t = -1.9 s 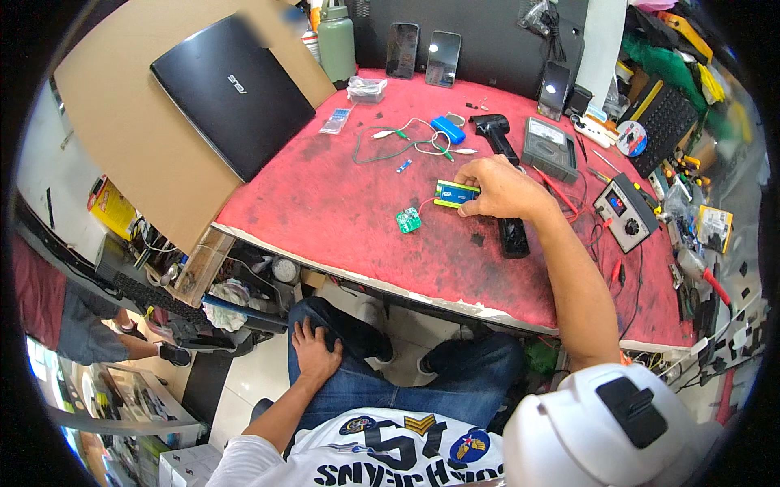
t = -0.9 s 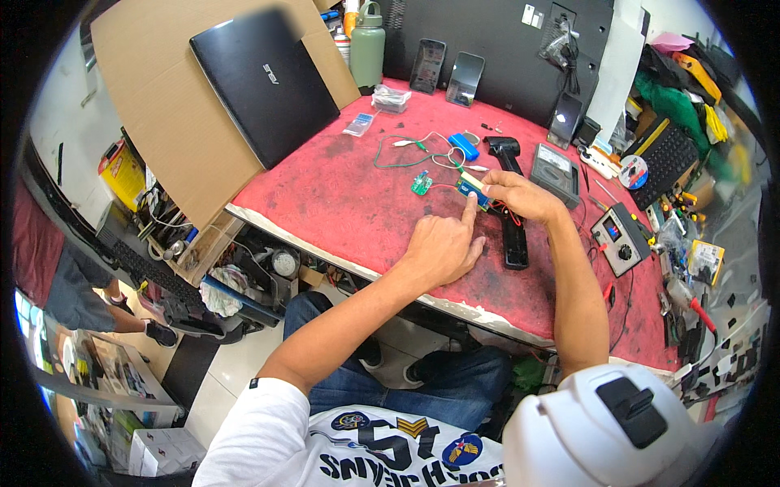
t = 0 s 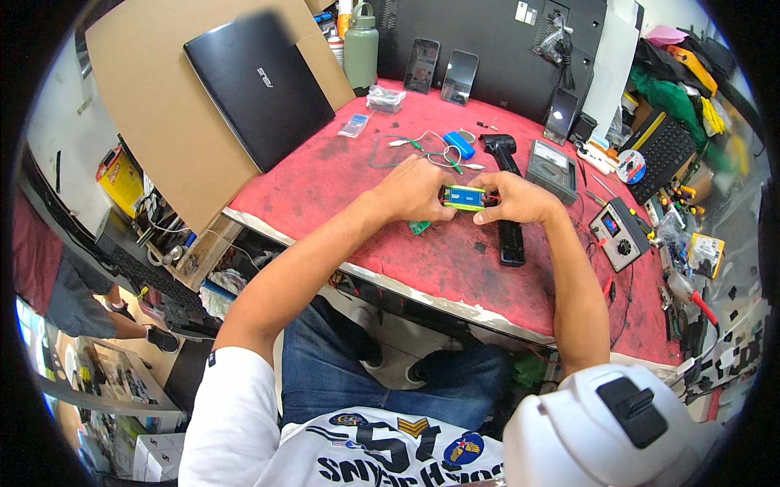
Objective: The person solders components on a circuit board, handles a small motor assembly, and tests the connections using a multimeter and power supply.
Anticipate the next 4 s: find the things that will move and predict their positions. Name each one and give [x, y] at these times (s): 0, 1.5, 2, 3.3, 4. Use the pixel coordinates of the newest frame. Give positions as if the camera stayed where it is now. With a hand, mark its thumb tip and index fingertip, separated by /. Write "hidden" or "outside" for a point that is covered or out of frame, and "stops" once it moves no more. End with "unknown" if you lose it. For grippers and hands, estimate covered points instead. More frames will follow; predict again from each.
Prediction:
lime-green and blue battery pack: [464, 197] hidden [471, 195] [446, 204] [445, 204]
small green circuit board: [419, 226] hidden hidden hidden [393, 207]
left hand: [447, 213]/[446, 196] [449, 193]/[454, 170] [455, 201]/[464, 181] [416, 206]/[414, 204] [440, 147]/[440, 142]
right hand: [475, 219]/[467, 197] [469, 204]/[471, 177] [494, 203]/[499, 197] [477, 209]/[475, 206] [451, 221]/[451, 187]

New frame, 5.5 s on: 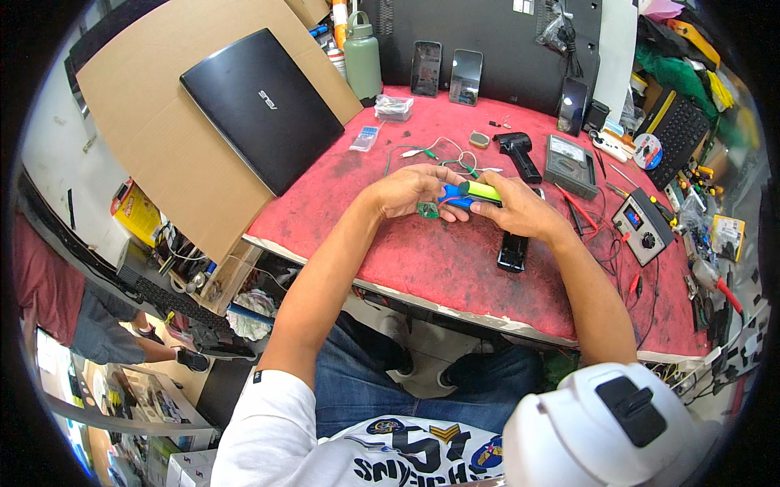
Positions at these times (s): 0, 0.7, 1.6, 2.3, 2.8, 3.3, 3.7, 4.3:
lime-green and blue battery pack: [481, 192] [479, 186] [480, 177] [484, 211] [483, 230] stops
small green circuit board: [428, 211] [426, 208] [435, 205] [429, 227] [431, 246] stops
red alligator clip lead: [634, 284] [634, 284] [634, 284] [634, 284] [634, 284] [644, 263] [651, 245] [661, 218]
left hand: [445, 192]/[467, 186] [457, 171]/[461, 172] [454, 179]/[459, 184] [436, 208]/[450, 201] [425, 206]/[452, 204] [500, 191]/[509, 179] [478, 204]/[477, 201] [492, 188]/[490, 182]
right hand: [475, 208]/[481, 188] [473, 197]/[477, 183] [476, 188]/[475, 170] [477, 222]/[472, 213] [529, 169]/[528, 167] [565, 173]/[562, 167] [572, 215]/[580, 208] [654, 223]/[649, 216]

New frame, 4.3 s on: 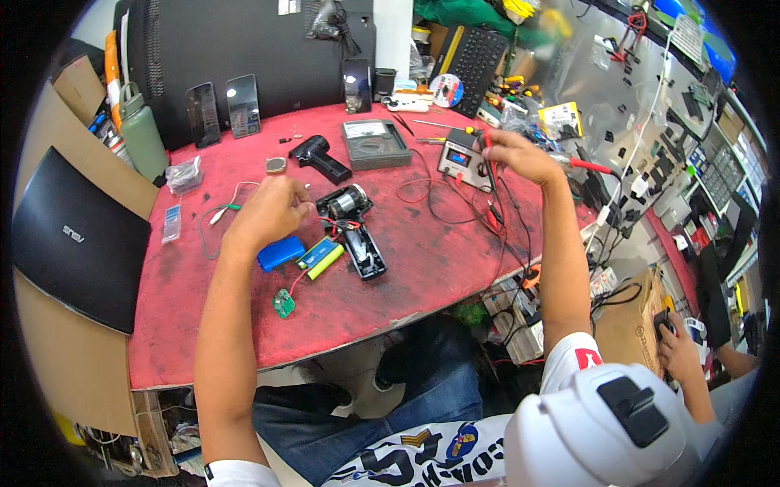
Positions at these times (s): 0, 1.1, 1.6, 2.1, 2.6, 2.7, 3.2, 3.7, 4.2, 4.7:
red alligator clip lead: [489, 145] [503, 172] [326, 159] [323, 191] [321, 205] [323, 212] [318, 206] [323, 210] [331, 217] [331, 217]
black alligator clip lead: hidden [509, 164] [333, 156] [399, 162] [493, 138] [465, 137] [348, 177] [343, 205] [327, 204] [315, 201]
left hand: [308, 208]/[303, 203] [311, 158]/[309, 160] [328, 140]/[344, 155] [330, 199]/[326, 192] [319, 214]/[319, 204] [319, 221]/[318, 210] [317, 218]/[310, 207] [312, 217]/[304, 210] [318, 222]/[312, 217] [321, 222]/[315, 215]
right hand: [484, 153]/[475, 148] [494, 163]/[496, 168] [336, 158]/[342, 151] [404, 162]/[395, 157] [504, 143]/[491, 129] [470, 143]/[463, 129] [355, 182]/[352, 173] [363, 216]/[359, 200] [360, 215]/[347, 201] [351, 208]/[343, 199]

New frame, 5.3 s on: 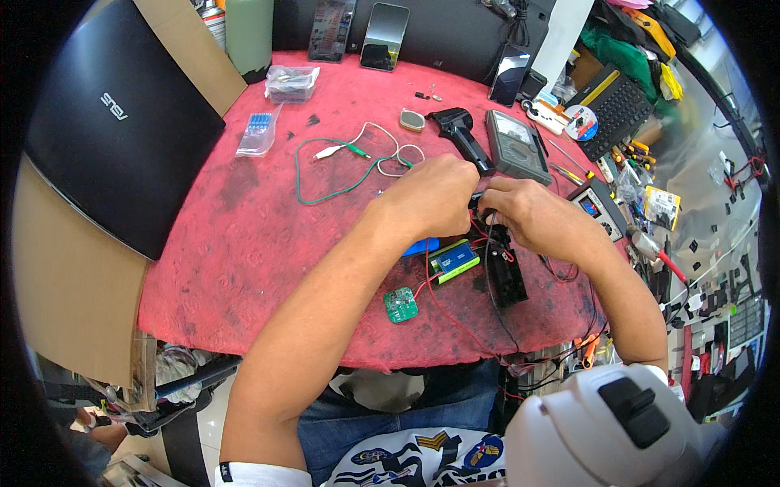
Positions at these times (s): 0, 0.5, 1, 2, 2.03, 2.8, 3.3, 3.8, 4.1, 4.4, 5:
small green circuit board: [400, 304] [400, 304] [400, 304] [400, 304] [400, 304] [400, 304] [400, 304] [400, 304] [400, 304] [400, 304] [384, 287]
black housing with motor: [500, 252] [500, 252] [500, 252] [501, 258] [502, 258] [497, 209] [507, 257] [516, 259] stops
red alligator clip lead: hidden hidden hidden hidden hidden [462, 211] [466, 207] [569, 242] [592, 260] [597, 277] [602, 193]
black alligator clip lead: [486, 214] [487, 216] [494, 227] [489, 214] [490, 214] [477, 229] [488, 219] [591, 248] [596, 284] [601, 287] hidden
left hand: [455, 211]/[449, 202] [458, 211]/[452, 200] [456, 209]/[452, 200] [464, 209]/[459, 197] [464, 209]/[459, 197] [450, 219]/[442, 202] [452, 215]/[442, 200] [571, 237]/[552, 220] [588, 276]/[572, 256] [538, 276]/[507, 265] [370, 292]/[356, 267]
right hand: [495, 223]/[490, 213] [499, 226]/[492, 214] [507, 238]/[499, 219] [505, 232]/[500, 225] [506, 232]/[501, 225] [493, 239]/[494, 229] [498, 226]/[495, 210] [591, 263]/[587, 226] [612, 282]/[591, 250] [611, 288]/[597, 260] [604, 203]/[598, 188]

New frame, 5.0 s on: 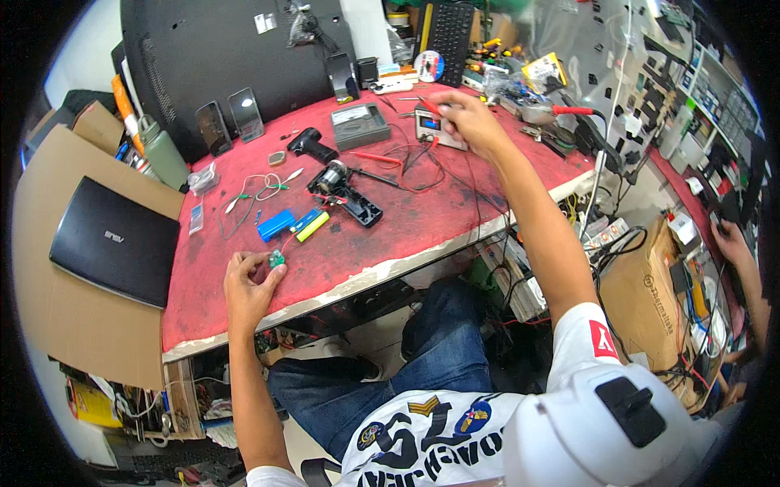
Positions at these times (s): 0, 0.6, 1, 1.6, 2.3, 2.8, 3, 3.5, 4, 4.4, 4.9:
red alligator clip lead: [430, 106] [417, 147] stops
red USB cable: hidden hidden hidden hidden hidden hidden [506, 332] [497, 341] [418, 378] [326, 406] [291, 378]
left hand: [281, 270]/[268, 259] [270, 267]/[261, 254] [259, 300]/[266, 313] [388, 366]/[383, 368] [404, 373]/[397, 375] [408, 379]/[402, 378] [414, 377]/[408, 376] [493, 356]/[487, 345] [358, 409]/[349, 415] [208, 416]/[211, 422] [160, 316]/[177, 319]
right hand: [437, 112]/[427, 105] [478, 146]/[469, 129] [537, 318]/[528, 317] [498, 257]/[504, 244] [490, 302]/[499, 285] [506, 339]/[509, 339] [501, 324]/[506, 325] [525, 317]/[511, 322] [567, 297]/[553, 299] [563, 306]/[549, 313] [467, 303]/[471, 302]

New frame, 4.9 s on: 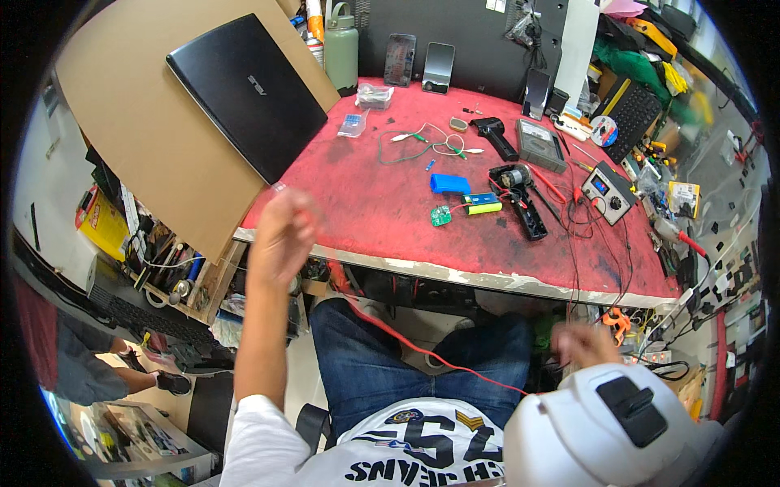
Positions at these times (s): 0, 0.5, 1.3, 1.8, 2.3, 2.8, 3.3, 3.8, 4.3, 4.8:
red USB cable: [392, 332] [390, 299] [383, 292] [398, 296] [399, 295] [401, 294] [390, 286] [377, 259] [399, 294] [394, 292]
tiny blue charging module: [430, 166] [430, 166] [398, 140] [375, 160] [371, 162] [388, 133] [398, 125] stops
left hand: [280, 194]/[297, 208] [374, 182]/[368, 203] [345, 162]/[355, 167] [364, 163]/[367, 156] [358, 162]/[370, 174] [347, 156]/[364, 158] [363, 157]/[373, 162] [363, 156]/[374, 163] [371, 160]/[378, 166] [356, 166]/[368, 169]
right hand: [558, 344]/[556, 345] [438, 165]/[431, 161] [407, 138]/[399, 133] [386, 160]/[380, 154] [384, 159]/[376, 153] [395, 144]/[396, 135] [412, 134]/[414, 127] stops

